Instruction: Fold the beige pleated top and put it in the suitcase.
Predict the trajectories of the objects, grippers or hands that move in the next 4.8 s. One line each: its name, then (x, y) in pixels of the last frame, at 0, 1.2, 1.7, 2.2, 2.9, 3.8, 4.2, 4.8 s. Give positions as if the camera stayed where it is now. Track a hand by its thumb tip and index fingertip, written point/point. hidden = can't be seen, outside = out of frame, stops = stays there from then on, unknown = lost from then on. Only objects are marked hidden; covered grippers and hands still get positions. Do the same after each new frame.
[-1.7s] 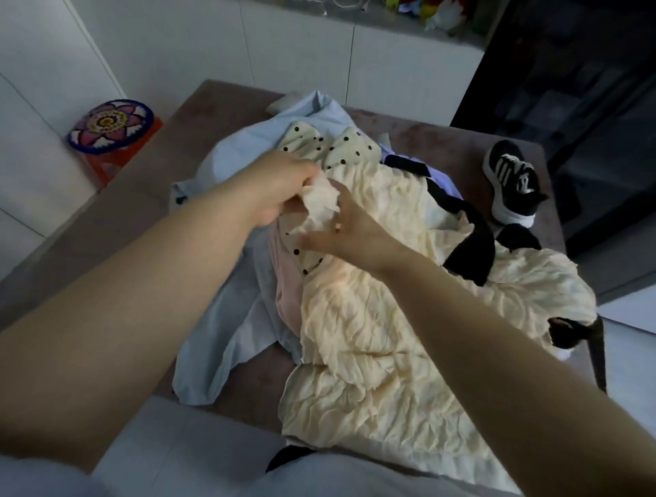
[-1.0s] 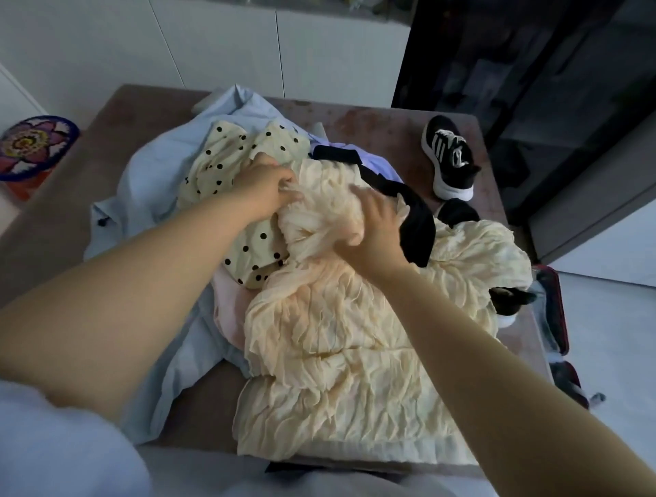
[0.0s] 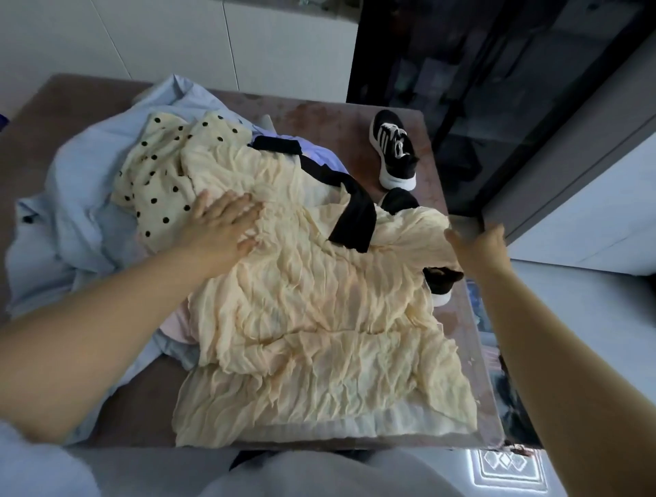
beige pleated top with black trim: (318, 287) (317, 295) (313, 274) (319, 303) (329, 349) (332, 347) (335, 352) (328, 330)
left hand: (257, 235)/(259, 200) (243, 170)/(224, 136) (227, 120)/(219, 115) (215, 225)/(241, 201) (246, 314)/(232, 316) (278, 417)/(273, 405) (277, 427)/(269, 426) (290, 377)/(282, 338)
right hand: (447, 233)/(486, 233) (355, 226)/(368, 184) (387, 148)/(395, 151) (448, 254)/(440, 240) (410, 268)/(404, 266) (475, 407)/(470, 391) (423, 398)/(420, 401) (400, 363)/(377, 317)

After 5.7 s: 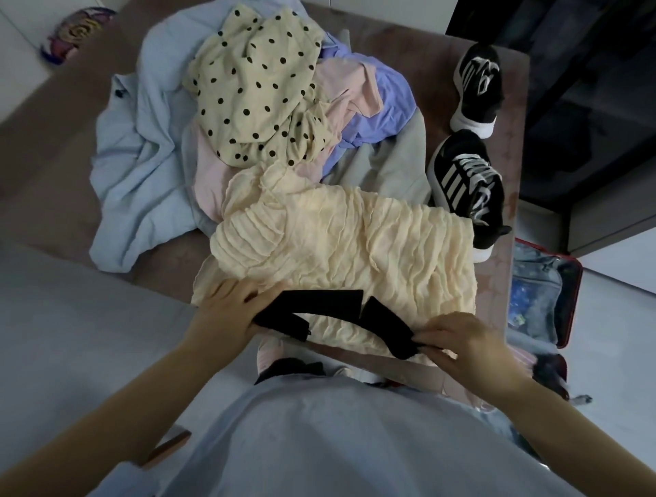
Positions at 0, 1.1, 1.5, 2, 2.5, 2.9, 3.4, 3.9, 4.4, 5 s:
beige pleated top with black trim: (343, 261) (340, 231) (320, 213) (313, 211) (287, 194) (396, 226) (394, 217) (397, 228) (405, 231) (406, 274)
left hand: (269, 319)/(278, 284) (252, 168)/(246, 152) (240, 172)/(239, 147) (221, 173)/(246, 139) (244, 103)/(265, 108) (421, 134)/(424, 117) (373, 179)/(380, 146) (355, 144)/(358, 122) (371, 186)/(332, 108) (379, 286)/(361, 293)
right hand: (420, 343)/(414, 341) (437, 196)/(447, 177) (240, 271)/(247, 242) (235, 304)/(230, 274) (288, 253)/(287, 240) (467, 274)/(480, 263) (411, 249)/(414, 216) (398, 191)/(392, 143) (434, 196)/(437, 178) (430, 291)/(443, 258)

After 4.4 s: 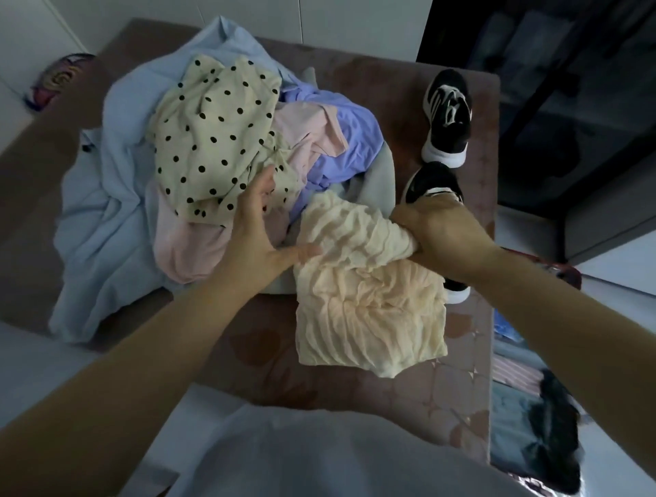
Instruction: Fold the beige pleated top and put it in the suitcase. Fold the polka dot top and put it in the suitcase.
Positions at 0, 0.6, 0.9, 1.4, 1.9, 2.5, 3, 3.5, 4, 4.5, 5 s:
beige pleated top with black trim: (369, 287) (369, 337) (365, 335) (359, 388) outside (502, 382) (498, 376) (498, 376) hidden hidden hidden
cream top with black polka dots: (217, 138) (217, 138) (217, 138) (217, 138) (217, 138) (217, 138) (217, 138) (217, 138) (217, 138) (217, 138) (233, 129)
left hand: (325, 247)/(279, 169) (345, 347)/(332, 349) (338, 329)/(320, 303) (330, 388)/(318, 332) outside/(602, 472) (485, 386)/(474, 354) (457, 380)/(454, 356) (586, 424)/(579, 370) (349, 369)/(329, 303) (234, 210)/(223, 155) (264, 148)/(247, 111)
right hand: (400, 243)/(400, 226) (399, 350)/(413, 311) (391, 349)/(408, 304) (363, 412)/(398, 376) outside (508, 401)/(514, 375) (486, 396)/(494, 373) (603, 437)/(594, 393) (401, 359)/(407, 333) (278, 236)/(281, 203) (310, 169)/(307, 170)

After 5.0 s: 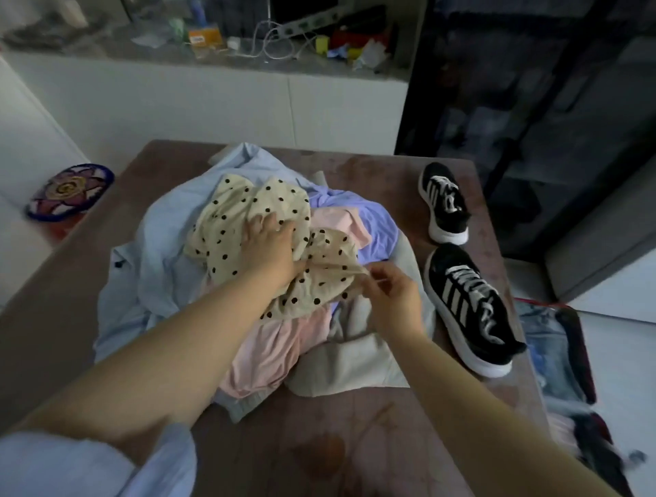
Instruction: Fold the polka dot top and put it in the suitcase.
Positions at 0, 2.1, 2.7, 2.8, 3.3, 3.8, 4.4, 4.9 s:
cream top with black polka dots: (277, 241) (310, 305) (326, 354) (332, 361) (337, 345) (332, 306) (320, 308) (313, 319)
left hand: (308, 255)/(288, 224) (232, 294)/(246, 278) (343, 272)/(350, 260) (342, 277)/(349, 263) (289, 261)/(279, 250) (286, 232)/(291, 192) (232, 390)/(247, 311) (208, 407)/(256, 321)
right hand: (361, 275)/(360, 276) (375, 319)/(378, 310) (441, 389)/(411, 367) (443, 397)/(418, 378) (470, 335)/(480, 333) (372, 316)/(368, 294) (302, 436)/(339, 383) (323, 458)/(305, 448)

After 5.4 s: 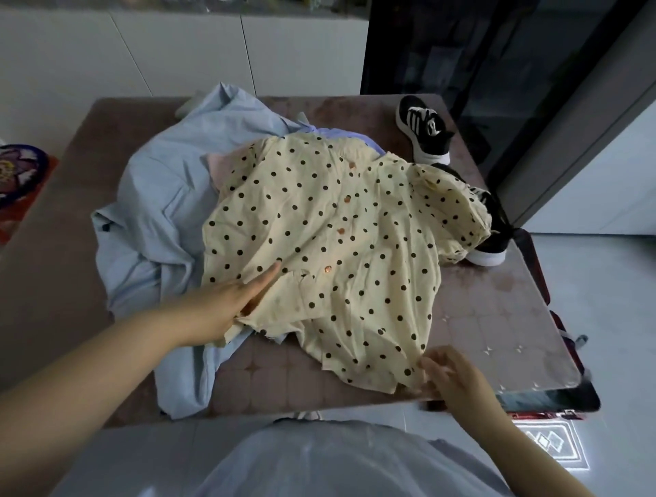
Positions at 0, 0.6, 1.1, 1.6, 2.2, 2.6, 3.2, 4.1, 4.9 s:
cream top with black polka dots: (333, 246) (337, 249) (343, 261) (341, 269) (339, 261) (338, 261) (342, 265) stops
left hand: (230, 313)/(279, 260) (254, 337)/(274, 277) (275, 365)/(331, 347) (293, 370)/(310, 359) (233, 226)/(248, 205) (214, 167)/(200, 177) (228, 189)/(224, 187) (315, 143)/(304, 128) (286, 218)/(296, 173)
right hand: (418, 368)/(417, 366) (391, 358)/(387, 364) (468, 359)/(486, 344) (404, 400)/(370, 344) (382, 368)/(383, 372) (348, 377)/(352, 383) (309, 336)/(295, 308) (319, 231)/(324, 210) (465, 220)/(483, 219)

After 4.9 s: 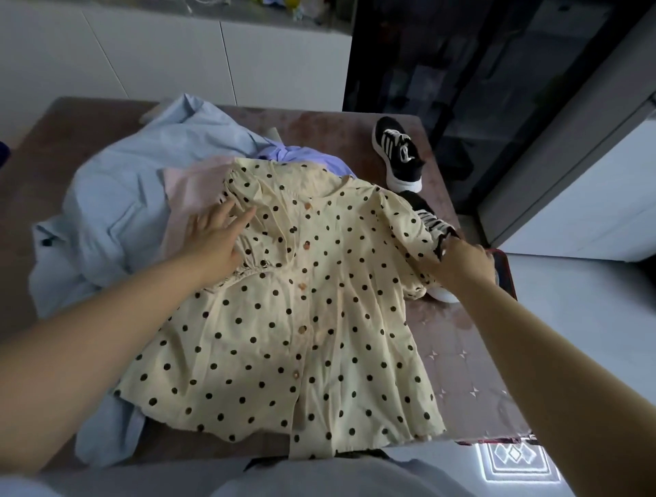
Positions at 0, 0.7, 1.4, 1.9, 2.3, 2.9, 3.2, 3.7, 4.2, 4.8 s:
cream top with black polka dots: (297, 302) (296, 305) (298, 301) (294, 256) (300, 315) (300, 333) (303, 334) (308, 335) (287, 304) (277, 311)
left hand: (238, 246)/(252, 200) (236, 228)/(248, 211) (248, 167)/(243, 164) (216, 93)/(218, 95) (201, 335)/(209, 316) (184, 421)/(205, 411) (195, 352)/(203, 331) (209, 281)/(195, 262) (168, 236)/(169, 254) (163, 249)/(143, 261)
right hand: (426, 257)/(445, 256) (356, 267)/(353, 235) (356, 200)/(362, 197) (397, 156)/(395, 151) (430, 331)/(423, 318) (389, 398)/(405, 402) (387, 395)/(397, 389) (389, 276)/(393, 265) (357, 253)/(364, 237) (121, 383)/(169, 328)

